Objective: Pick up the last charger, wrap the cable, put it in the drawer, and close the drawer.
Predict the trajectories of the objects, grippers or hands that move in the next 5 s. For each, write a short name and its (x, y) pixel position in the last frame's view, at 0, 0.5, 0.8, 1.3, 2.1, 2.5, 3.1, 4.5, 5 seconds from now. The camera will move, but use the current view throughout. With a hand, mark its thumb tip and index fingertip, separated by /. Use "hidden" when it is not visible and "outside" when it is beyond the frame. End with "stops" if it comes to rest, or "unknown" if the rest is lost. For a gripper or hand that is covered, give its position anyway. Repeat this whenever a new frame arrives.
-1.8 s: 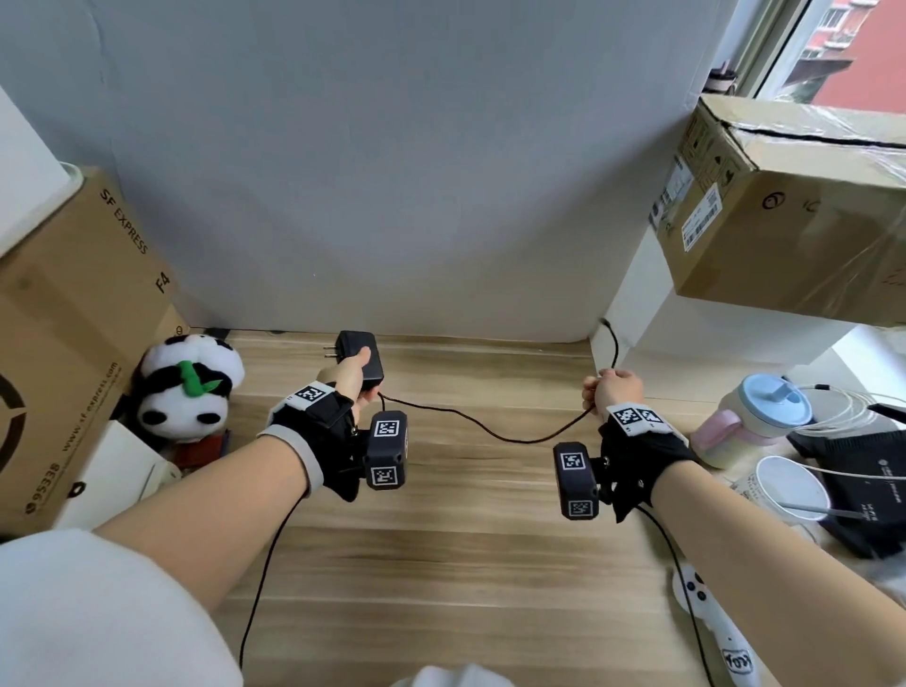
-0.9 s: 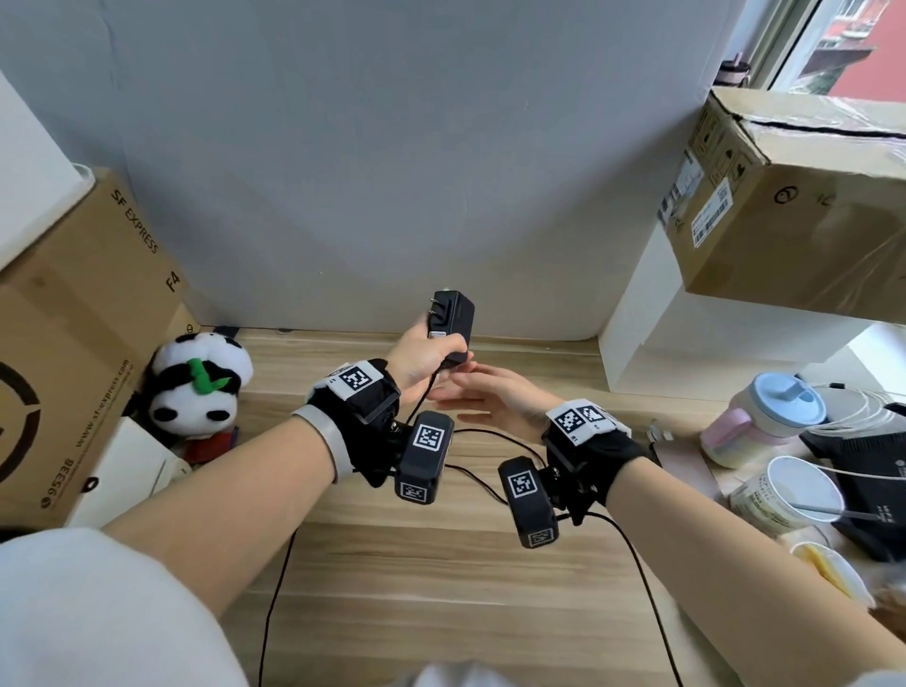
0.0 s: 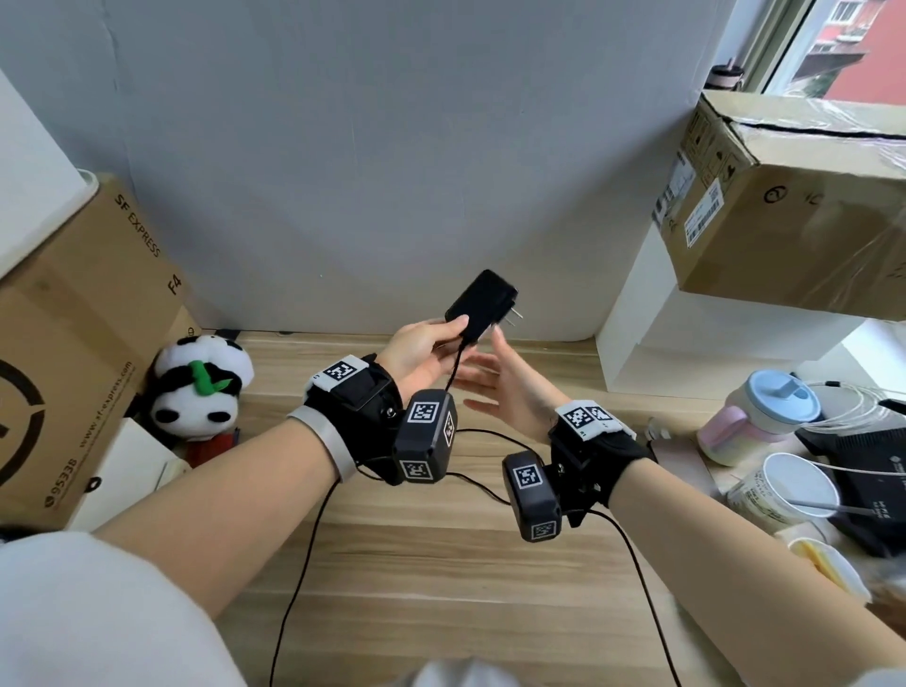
black charger with cable: (481, 303) (492, 374) (471, 387) (477, 368) (445, 350) (478, 418) (449, 343) (456, 392) (458, 372)
left hand: (468, 322)/(476, 324) (472, 365)/(473, 368) (456, 380)/(448, 382) (458, 366)/(459, 377) (423, 349)/(425, 362) (463, 388)/(466, 404) (421, 340)/(427, 352) (443, 371)/(439, 394) (449, 391)/(460, 383)
right hand: (490, 327)/(453, 356) (514, 361)/(533, 386) (497, 347)/(492, 371) (500, 403)/(512, 421) (475, 396)/(481, 419) (495, 367)/(505, 386) (478, 394)/(491, 419) (483, 364)/(482, 387) (474, 389)/(463, 412)

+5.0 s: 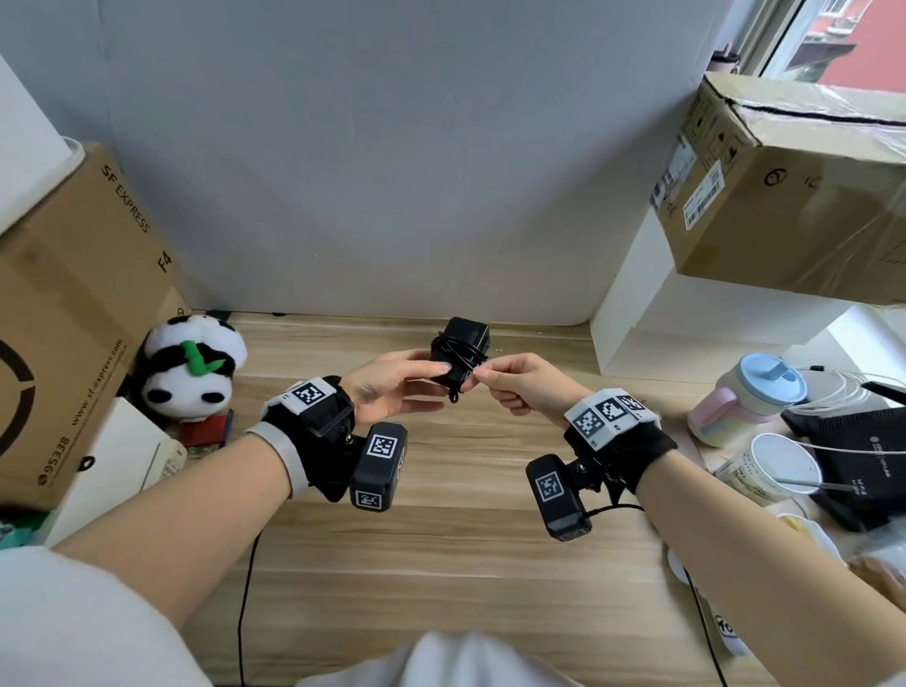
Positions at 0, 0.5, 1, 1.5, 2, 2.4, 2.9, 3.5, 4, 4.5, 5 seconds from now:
black charger with cable: (460, 351) (450, 373) (452, 363) (458, 361) (444, 369) (442, 383) (450, 379) (452, 392) (446, 385) (449, 381) (441, 380)
left hand: (451, 370)/(461, 362) (463, 358)/(468, 378) (454, 355)/(451, 363) (456, 352)/(453, 355) (440, 361)/(445, 371) (444, 380)/(436, 376) (456, 384)/(446, 372) (457, 403)/(463, 389) (450, 393)/(455, 383) (455, 388)/(466, 376) (443, 388)/(456, 378)
right hand: (475, 368)/(464, 390) (466, 382)/(470, 404) (485, 368)/(497, 374) (489, 359)/(493, 361) (496, 341)/(476, 362) (479, 367)/(461, 387) (483, 361)/(468, 383) (485, 359)/(471, 384) (502, 358)/(471, 375) (504, 354)/(477, 363) (508, 356)/(481, 365)

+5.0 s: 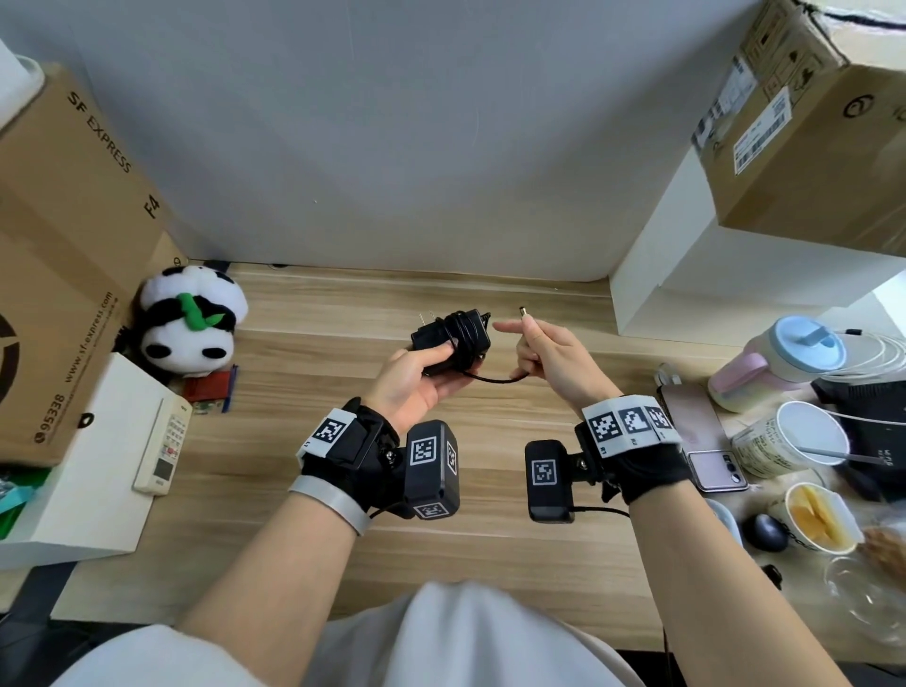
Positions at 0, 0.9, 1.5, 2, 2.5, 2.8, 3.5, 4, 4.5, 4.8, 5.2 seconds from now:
black charger with cable: (452, 341) (470, 349) (474, 352) (471, 360) (476, 360) (476, 336) (491, 333) (493, 345) (479, 347) (497, 350) (502, 359)
left hand: (453, 350)/(467, 339) (472, 356)/(486, 348) (475, 350)/(477, 345) (478, 363)/(489, 358) (481, 366)/(485, 363) (476, 328)/(463, 328) (484, 332)/(480, 321) (487, 335)/(494, 332) (503, 337)/(490, 329) (491, 296)/(508, 333) (504, 335)/(509, 341)
right hand: (525, 317)/(495, 326) (498, 334)/(497, 332) (494, 339)/(498, 333) (474, 346)/(477, 336) (490, 307)/(494, 303) (498, 302)/(495, 301) (528, 272)/(530, 276) (526, 279)/(530, 283) (520, 287)/(525, 296) (527, 277)/(535, 288) (528, 316)/(536, 317)

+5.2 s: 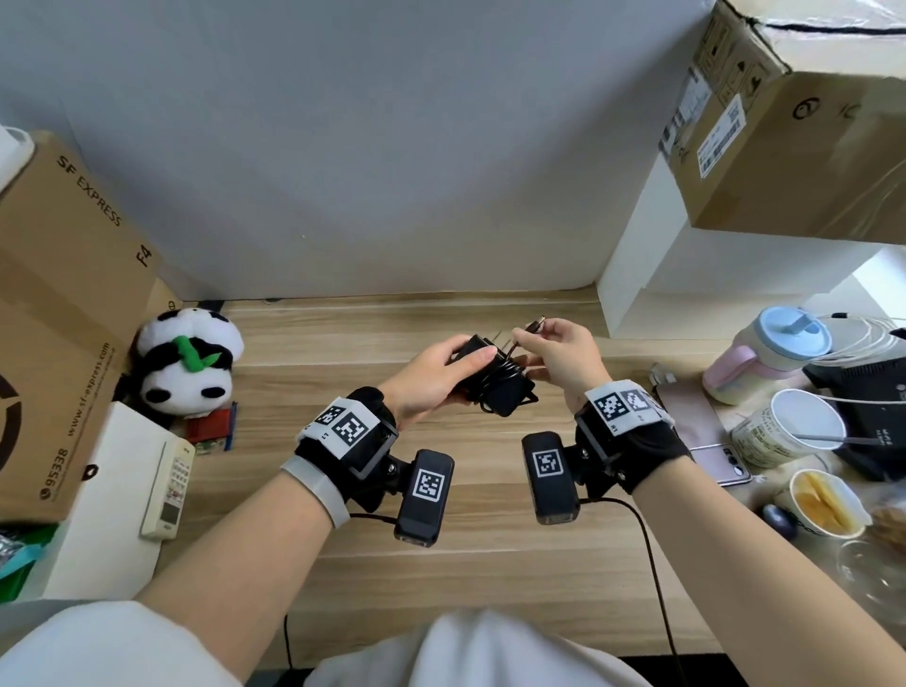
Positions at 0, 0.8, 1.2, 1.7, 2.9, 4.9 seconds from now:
black charger with cable: (493, 375) (765, 589) outside outside outside hidden
dark drawer with wooden front: hidden outside outside outside outside (664, 635)
left hand: (491, 351)/(498, 357) (774, 572)/(775, 577) outside outside outside (566, 670)/(577, 671)
right hand: (514, 330)/(522, 331) (805, 597)/(776, 587) outside outside outside (685, 674)/(682, 660)

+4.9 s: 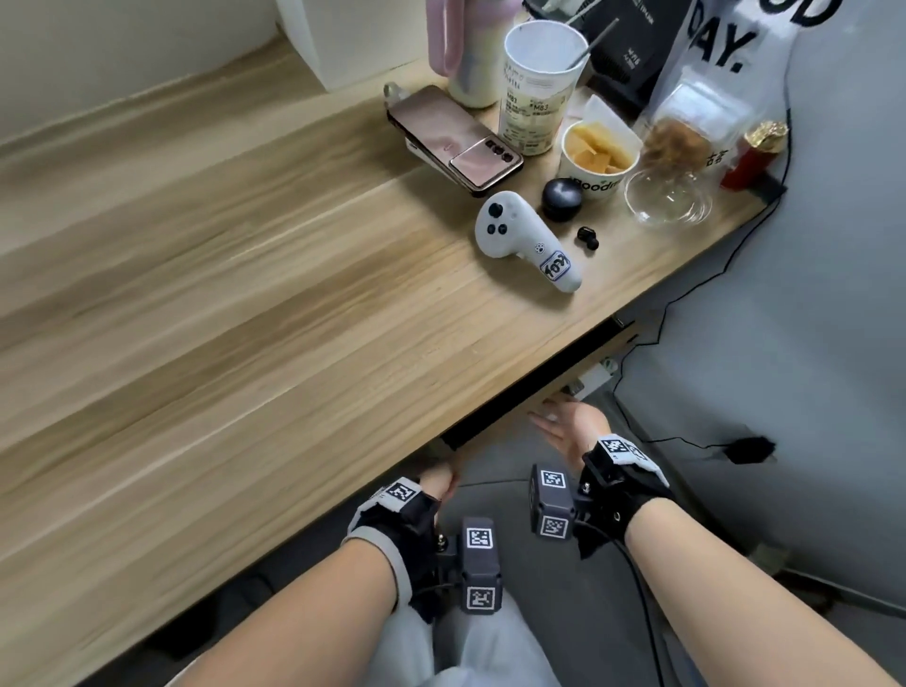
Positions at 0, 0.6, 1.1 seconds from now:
left hand: (449, 476)/(455, 470) (439, 465)/(436, 445) (502, 511)/(508, 496)
right hand: (551, 404)/(548, 397) (538, 390)/(526, 380) (571, 435)/(559, 428)

